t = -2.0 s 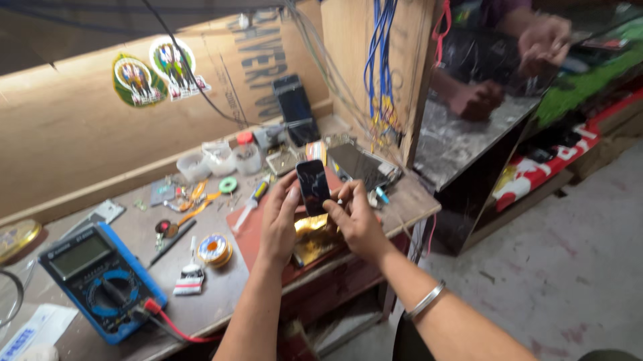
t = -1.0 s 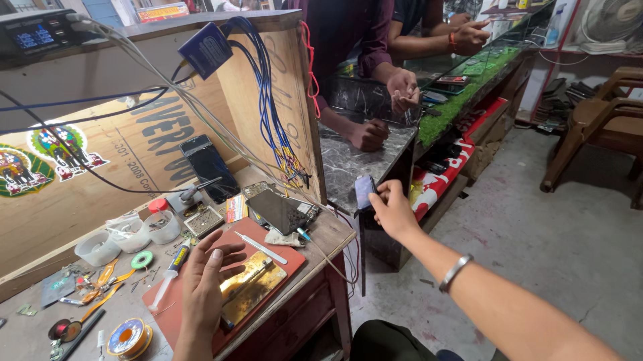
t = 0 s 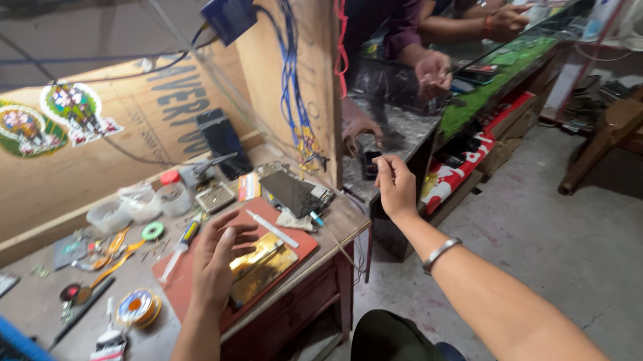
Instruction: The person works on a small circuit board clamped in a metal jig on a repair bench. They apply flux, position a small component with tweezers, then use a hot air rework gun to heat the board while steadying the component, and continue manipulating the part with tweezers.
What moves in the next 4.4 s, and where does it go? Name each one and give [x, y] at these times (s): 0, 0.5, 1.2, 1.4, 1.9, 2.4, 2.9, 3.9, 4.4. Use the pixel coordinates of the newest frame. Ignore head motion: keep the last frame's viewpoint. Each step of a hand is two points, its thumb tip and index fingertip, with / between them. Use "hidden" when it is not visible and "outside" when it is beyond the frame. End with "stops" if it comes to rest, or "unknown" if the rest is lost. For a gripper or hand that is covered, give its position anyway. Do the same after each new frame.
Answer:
metal tweezers: [273, 230] [273, 230] [252, 217] [249, 214] [235, 224] [230, 230] [220, 226] [234, 221] [234, 229]
left hand: [230, 230]/[238, 212] [212, 230]/[216, 214] [197, 232]/[196, 222] [198, 232]/[194, 221] [200, 230]/[196, 220] [209, 228]/[211, 219] [186, 228]/[192, 222] [160, 241]/[170, 243] [197, 225]/[201, 214]
right hand: [379, 158]/[374, 160] [268, 232]/[265, 216] [258, 236]/[264, 234] [259, 224]/[261, 221] [244, 231]/[235, 212] [231, 235]/[227, 224] [235, 228]/[233, 225] [251, 218]/[249, 229] [235, 236]/[239, 232]

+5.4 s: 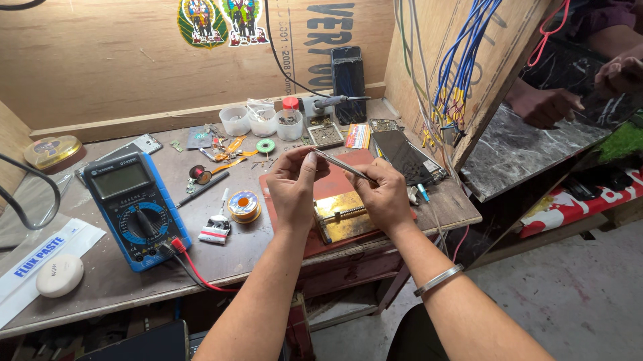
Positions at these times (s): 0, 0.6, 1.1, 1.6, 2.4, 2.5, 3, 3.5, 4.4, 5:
metal tweezers: [344, 166] [340, 170] [340, 173] [340, 175] [350, 169] [350, 170] [343, 165] [345, 157] [348, 161] [365, 152]
left hand: [312, 155]/[314, 149] [304, 161]/[308, 161] [307, 162]/[311, 164] [304, 163]/[305, 165] [299, 156]/[296, 163] [296, 154]/[293, 163] [295, 150]/[296, 178] [294, 172]/[306, 185] [287, 229]/[286, 227] [245, 255]/[230, 238]
right hand: [348, 174]/[350, 173] [343, 181]/[350, 176] [345, 182]/[354, 181] [346, 182]/[358, 182] [355, 177]/[366, 183] [354, 176]/[365, 184] [351, 175]/[357, 182] [355, 166]/[359, 180] [358, 169]/[356, 179] [373, 167]/[365, 162]

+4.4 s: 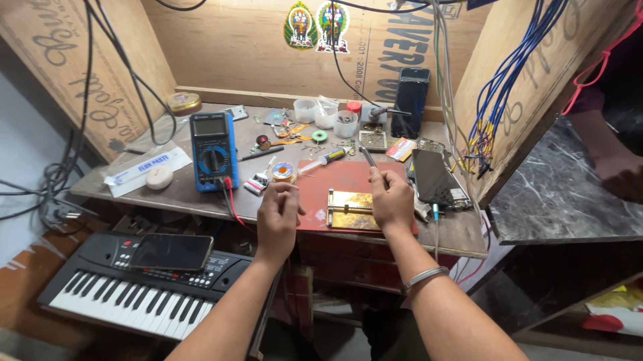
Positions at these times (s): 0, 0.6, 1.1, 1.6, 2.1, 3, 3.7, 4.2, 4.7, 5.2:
metal tweezers: [370, 160] [386, 157] [380, 160] [379, 156] [380, 160] [374, 162] [377, 163] [357, 178] [351, 179] [370, 156]
gold metal circuit board jig: [352, 211] [352, 211] [352, 211] [352, 211] [352, 211] [352, 211] [352, 211] [351, 210] [346, 198] [356, 200]
small dark electronic component: hidden hidden hidden hidden hidden hidden hidden [299, 182] [289, 199] [318, 204]
long orange flex cable: [290, 141] [290, 141] [290, 141] [290, 141] [290, 141] [287, 141] [296, 155] stops
left hand: [295, 191]/[296, 191] [262, 200]/[255, 184] [293, 128]/[300, 122] [300, 128]/[303, 126] [298, 125]/[299, 120] [279, 127]/[276, 122] [325, 183]/[331, 176] [303, 185]/[304, 178] [301, 191]/[302, 182] [328, 202]/[325, 196]
right hand: [374, 168]/[374, 179] [388, 171]/[386, 166] [383, 170]/[381, 168] [384, 169]/[380, 170] [384, 171]/[383, 169] [379, 174]/[378, 172] [380, 174]/[380, 173] [345, 208]/[355, 188] [343, 197]/[355, 189] [372, 167]/[371, 169]

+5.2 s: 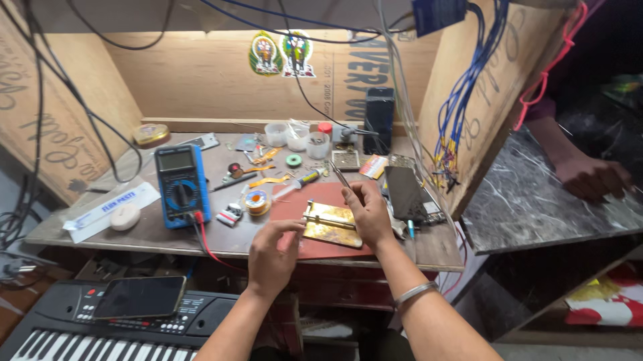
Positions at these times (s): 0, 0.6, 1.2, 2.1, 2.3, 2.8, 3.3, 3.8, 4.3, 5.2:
metal tweezers: [342, 178] [350, 179] [383, 348] [401, 285] stops
small dark electronic component: [293, 233] [329, 235] [332, 240] [365, 252] stops
left hand: [302, 231]/[299, 225] [325, 243]/[318, 239] [332, 247]/[329, 243] [360, 255]/[358, 250] stops
right hand: [344, 189]/[344, 191] [354, 189]/[353, 190] [373, 354]/[375, 325] [386, 279]/[392, 271] stops

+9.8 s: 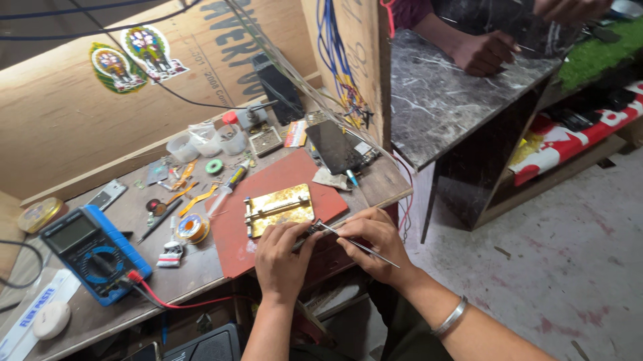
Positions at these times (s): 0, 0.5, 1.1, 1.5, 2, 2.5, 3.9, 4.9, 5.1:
metal tweezers: [359, 246] [364, 243] [365, 180] [334, 204] [355, 248] [353, 244] [353, 238] stops
right hand: [342, 243]/[342, 235] [343, 242]/[344, 233] [344, 181]/[346, 183] [306, 196]/[308, 188] [338, 240]/[338, 230] [335, 240]/[336, 229] [335, 233]/[334, 225] stops

